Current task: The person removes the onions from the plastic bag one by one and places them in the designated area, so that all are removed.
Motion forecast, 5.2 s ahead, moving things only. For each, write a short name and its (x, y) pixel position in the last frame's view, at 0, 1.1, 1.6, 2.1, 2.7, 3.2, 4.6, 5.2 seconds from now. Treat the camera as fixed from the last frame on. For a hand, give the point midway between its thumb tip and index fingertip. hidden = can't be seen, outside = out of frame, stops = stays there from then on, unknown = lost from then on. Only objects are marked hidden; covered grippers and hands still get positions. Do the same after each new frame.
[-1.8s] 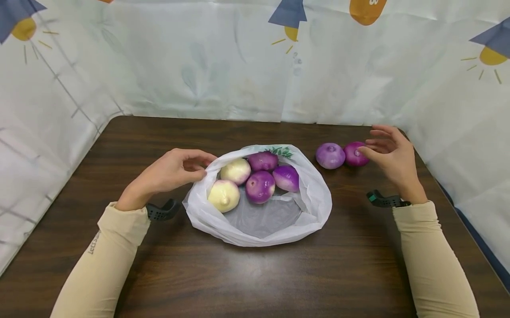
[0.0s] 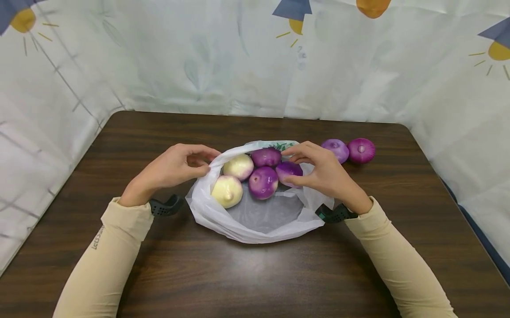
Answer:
light purple peeled onion: (289, 173) (293, 172) (295, 173) (293, 172) (293, 171) (294, 169) (309, 158) (313, 153)
right hand: (277, 169) (284, 170) (285, 174) (285, 173) (287, 171) (289, 168) (307, 157) (313, 151)

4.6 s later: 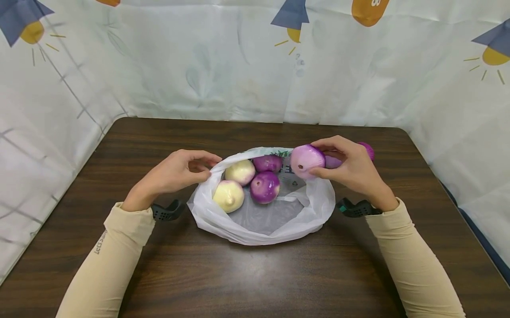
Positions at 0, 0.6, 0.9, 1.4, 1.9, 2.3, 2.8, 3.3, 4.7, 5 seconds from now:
light purple peeled onion: (308, 162) (311, 157) (317, 151) (338, 143) (364, 139) (378, 138) (387, 140) (396, 142) (394, 152) (391, 155)
right hand: (306, 161) (311, 155) (318, 148) (342, 139) (369, 135) (384, 135) (393, 137) (404, 140) (398, 149) (395, 151)

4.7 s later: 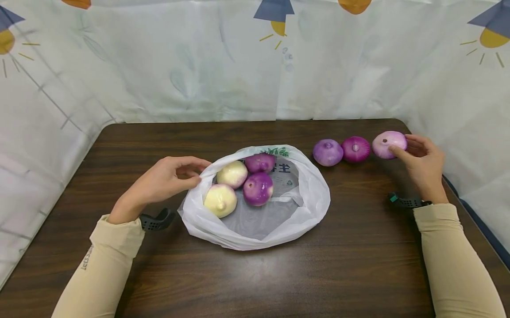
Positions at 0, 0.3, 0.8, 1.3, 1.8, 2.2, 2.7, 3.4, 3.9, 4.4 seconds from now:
right hand: (395, 141) (391, 144) (389, 146) (390, 147) (393, 148) (396, 144) (380, 142) (346, 145) (316, 147) (290, 156)

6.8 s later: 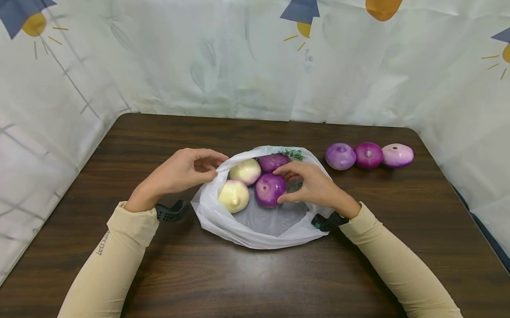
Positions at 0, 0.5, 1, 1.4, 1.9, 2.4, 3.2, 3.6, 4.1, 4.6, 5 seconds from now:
round deep purple onion: (270, 190) (269, 191) (270, 190) (270, 188) (275, 183) (281, 175) (306, 164) (320, 159) (338, 159) (348, 165) (349, 171)
right hand: (269, 189) (267, 190) (268, 190) (270, 188) (275, 183) (283, 176) (309, 165) (325, 160) (342, 160) (351, 166) (351, 173)

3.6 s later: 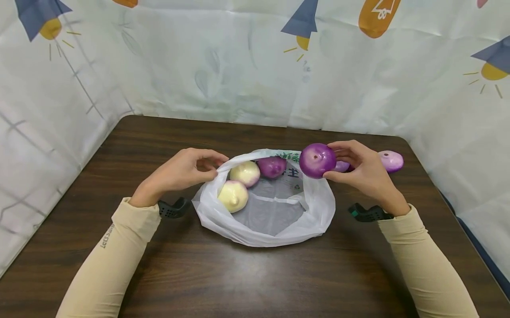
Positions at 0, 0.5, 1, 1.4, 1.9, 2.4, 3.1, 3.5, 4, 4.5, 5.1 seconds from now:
round deep purple onion: (317, 161) (333, 161) (342, 167) (343, 173) (343, 178) (343, 182) stops
right hand: (321, 162) (337, 163) (345, 169) (345, 175) (344, 179) (343, 182) (346, 181) (350, 179) (340, 171) (309, 168) (267, 176)

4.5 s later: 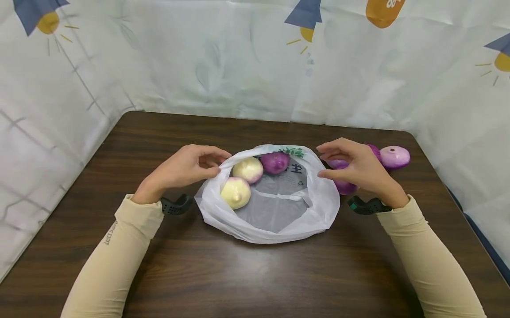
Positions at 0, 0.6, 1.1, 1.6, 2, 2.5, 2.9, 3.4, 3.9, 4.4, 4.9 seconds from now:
pale yellow peeled onion: (236, 193) (236, 193) (236, 193) (236, 193) (235, 196) (235, 200) (236, 202) (245, 196) (266, 187) (291, 177) (316, 173)
right hand: (313, 164) (270, 173) (244, 184) (231, 193) (228, 196) (226, 201) (227, 205) (241, 198) (262, 190) (291, 181) (317, 177)

